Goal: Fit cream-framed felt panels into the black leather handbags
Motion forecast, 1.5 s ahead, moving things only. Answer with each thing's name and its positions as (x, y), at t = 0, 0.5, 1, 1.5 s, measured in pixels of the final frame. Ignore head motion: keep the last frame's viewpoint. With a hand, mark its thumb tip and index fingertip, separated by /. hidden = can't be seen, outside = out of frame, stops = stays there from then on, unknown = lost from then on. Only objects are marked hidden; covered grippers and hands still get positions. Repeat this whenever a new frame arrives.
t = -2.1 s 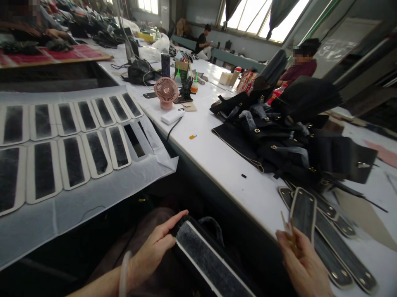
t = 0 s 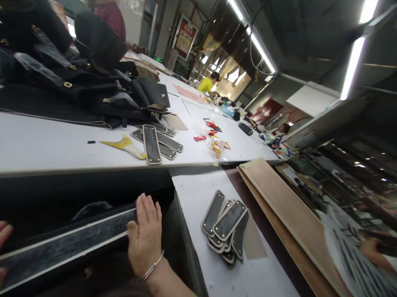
black leather handbag: (67, 247) (86, 234) stops
cream-framed black studded panel: (230, 219) (230, 218) (243, 189) (39, 284)
right hand: (130, 219)/(137, 197) (215, 234)/(221, 224) (246, 189)/(246, 189) (143, 226)/(149, 218)

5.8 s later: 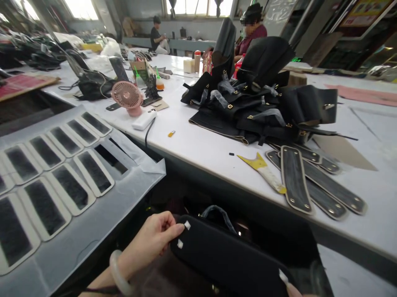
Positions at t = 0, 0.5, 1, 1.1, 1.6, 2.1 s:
black leather handbag: (230, 233) (230, 233) (230, 233) (230, 233) (230, 233) (221, 272)
cream-framed black studded panel: (230, 260) (218, 258) (222, 257) (226, 259) (228, 262) (223, 270)

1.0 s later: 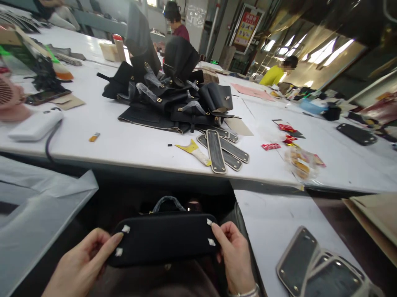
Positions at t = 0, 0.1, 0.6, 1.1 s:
black leather handbag: (167, 214) (167, 214) (167, 214) (161, 252)
cream-framed black studded panel: (165, 239) (168, 238) (168, 240) (160, 250)
left hand: (121, 239)/(109, 254) (121, 238)/(109, 253) (116, 240)/(118, 220) (126, 249)/(141, 224)
right hand: (215, 223)/(220, 239) (215, 224)/(220, 239) (214, 225)/(219, 229) (189, 250)/(192, 221)

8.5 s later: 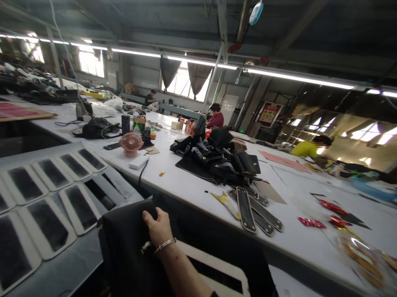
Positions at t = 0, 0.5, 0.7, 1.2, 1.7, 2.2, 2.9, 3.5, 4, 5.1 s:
black leather handbag: (131, 252) outside outside outside (144, 296) outside outside outside outside (141, 290)
cream-framed black studded panel: hidden outside outside (132, 295) (144, 291) outside outside (146, 293) outside (143, 286)
right hand: (142, 211)/(144, 212) (139, 252)/(146, 233) (149, 266)/(143, 255) (148, 260)/(146, 253) (163, 246)/(159, 256) (171, 254)/(164, 272) outside/(162, 266) outside/(166, 268) (163, 284)/(175, 251) (165, 238)/(161, 244)

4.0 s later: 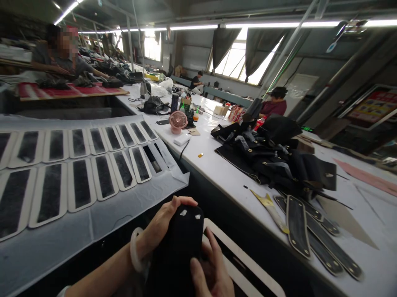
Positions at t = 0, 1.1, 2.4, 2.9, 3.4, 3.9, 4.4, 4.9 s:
black leather handbag: (176, 256) (181, 248) (189, 248) (183, 267) (186, 234) (175, 262) (176, 261) (175, 258)
cream-framed black studded panel: (177, 254) (183, 246) (179, 291) (177, 278) (176, 267) (175, 258) (176, 257) (175, 255)
left hand: (176, 195)/(195, 204) (181, 197)/(197, 203) (198, 231)/(201, 210) (196, 226)/(199, 208) (189, 212)/(195, 209) (186, 207)/(191, 201) (187, 206)/(188, 203) (186, 206)/(186, 203)
right hand: (199, 254)/(210, 230) (205, 216)/(201, 219) (199, 292)/(189, 290) unknown

